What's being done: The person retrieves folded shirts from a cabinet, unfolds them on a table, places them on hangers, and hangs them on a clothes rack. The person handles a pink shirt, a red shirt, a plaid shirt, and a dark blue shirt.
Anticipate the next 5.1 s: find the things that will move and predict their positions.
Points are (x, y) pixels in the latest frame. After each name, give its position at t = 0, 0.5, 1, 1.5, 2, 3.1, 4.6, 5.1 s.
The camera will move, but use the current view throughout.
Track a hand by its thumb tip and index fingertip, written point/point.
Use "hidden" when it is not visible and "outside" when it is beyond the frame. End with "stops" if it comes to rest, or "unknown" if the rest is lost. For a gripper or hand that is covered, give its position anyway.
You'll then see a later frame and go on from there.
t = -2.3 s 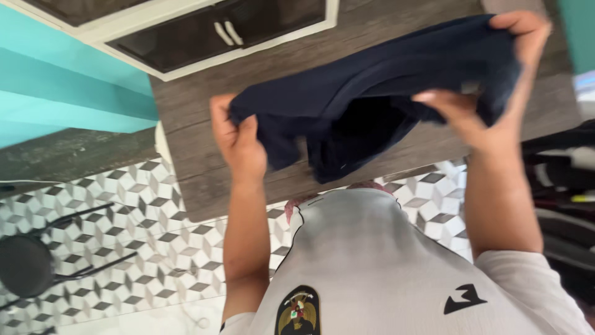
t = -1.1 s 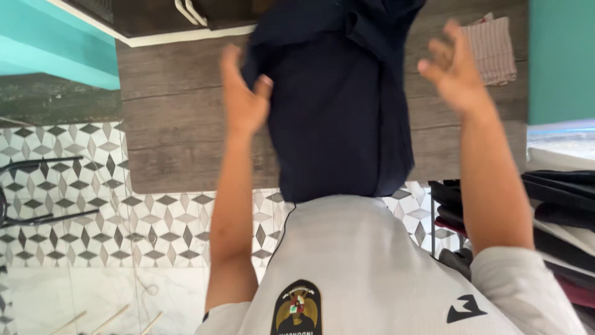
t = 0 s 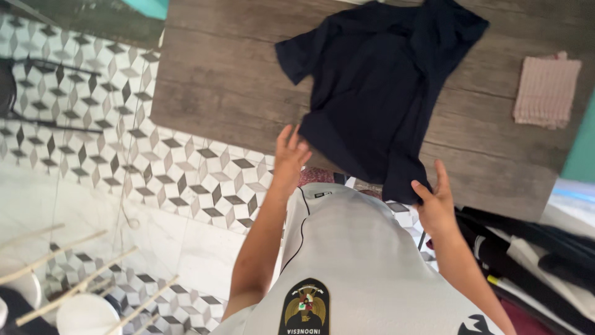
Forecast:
dark blue T-shirt: (372, 93) (376, 91) (359, 86) (349, 85) (351, 88) (337, 120) (344, 153) (357, 178)
left hand: (307, 148)/(295, 127) (349, 152)/(351, 146) (378, 174)/(374, 146) (368, 148)/(372, 143) (384, 205)/(380, 182) (292, 165)/(296, 149) (307, 128)/(315, 131) (333, 173)/(334, 179)
right hand: (415, 185)/(434, 164) (392, 177)/(400, 154) (397, 182)/(403, 149) (392, 182)/(399, 141) (396, 171)/(396, 153) (412, 190)/(411, 170) (374, 155)/(369, 158) (393, 167)/(379, 174)

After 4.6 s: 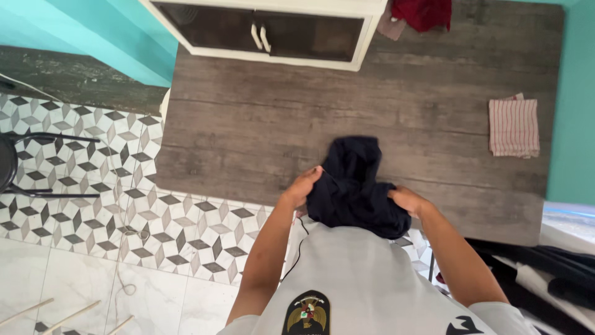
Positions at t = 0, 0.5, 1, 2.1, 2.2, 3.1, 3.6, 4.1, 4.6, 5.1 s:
dark blue T-shirt: (355, 191) (369, 217) (372, 268) (385, 226) (395, 212) (411, 151) (383, 137) (391, 143) (397, 121) (382, 149)
left hand: (320, 167)/(327, 168) (345, 213)/(346, 217) (298, 296)/(303, 265) (280, 214)/(294, 213) (287, 211)/(300, 205) (315, 172)/(321, 159) (322, 157)/(316, 151) (312, 149)/(305, 153) (231, 121)/(228, 109) (319, 156)/(330, 136)
right hand: (385, 193)/(379, 196) (404, 207)/(390, 213) (441, 289)/(432, 281) (497, 262)/(475, 242) (502, 251)/(485, 231) (488, 181)/(474, 162) (431, 162)/(446, 139) (483, 121)/(474, 121) unknown

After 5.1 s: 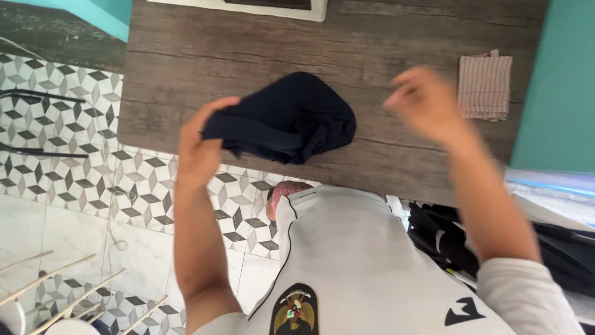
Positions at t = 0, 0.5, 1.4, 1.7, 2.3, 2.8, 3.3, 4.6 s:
dark blue T-shirt: (288, 119) (307, 131) (296, 127) (450, 80) (387, 126) (384, 98) (365, 94) (369, 93)
left hand: (223, 122)/(234, 101) (229, 155)/(233, 125) (179, 123)/(173, 103) (274, 112)/(286, 90) (207, 105)/(188, 73) (293, 107)/(298, 111) (326, 137)/(326, 131) (312, 116)/(307, 113)
right hand: (394, 103)/(399, 89) (391, 96)/(380, 99) (458, 87)/(474, 73) (558, 105)/(567, 73) (545, 75)/outside (419, 115)/(446, 94) (394, 161)/(407, 167) (391, 165)/(386, 164)

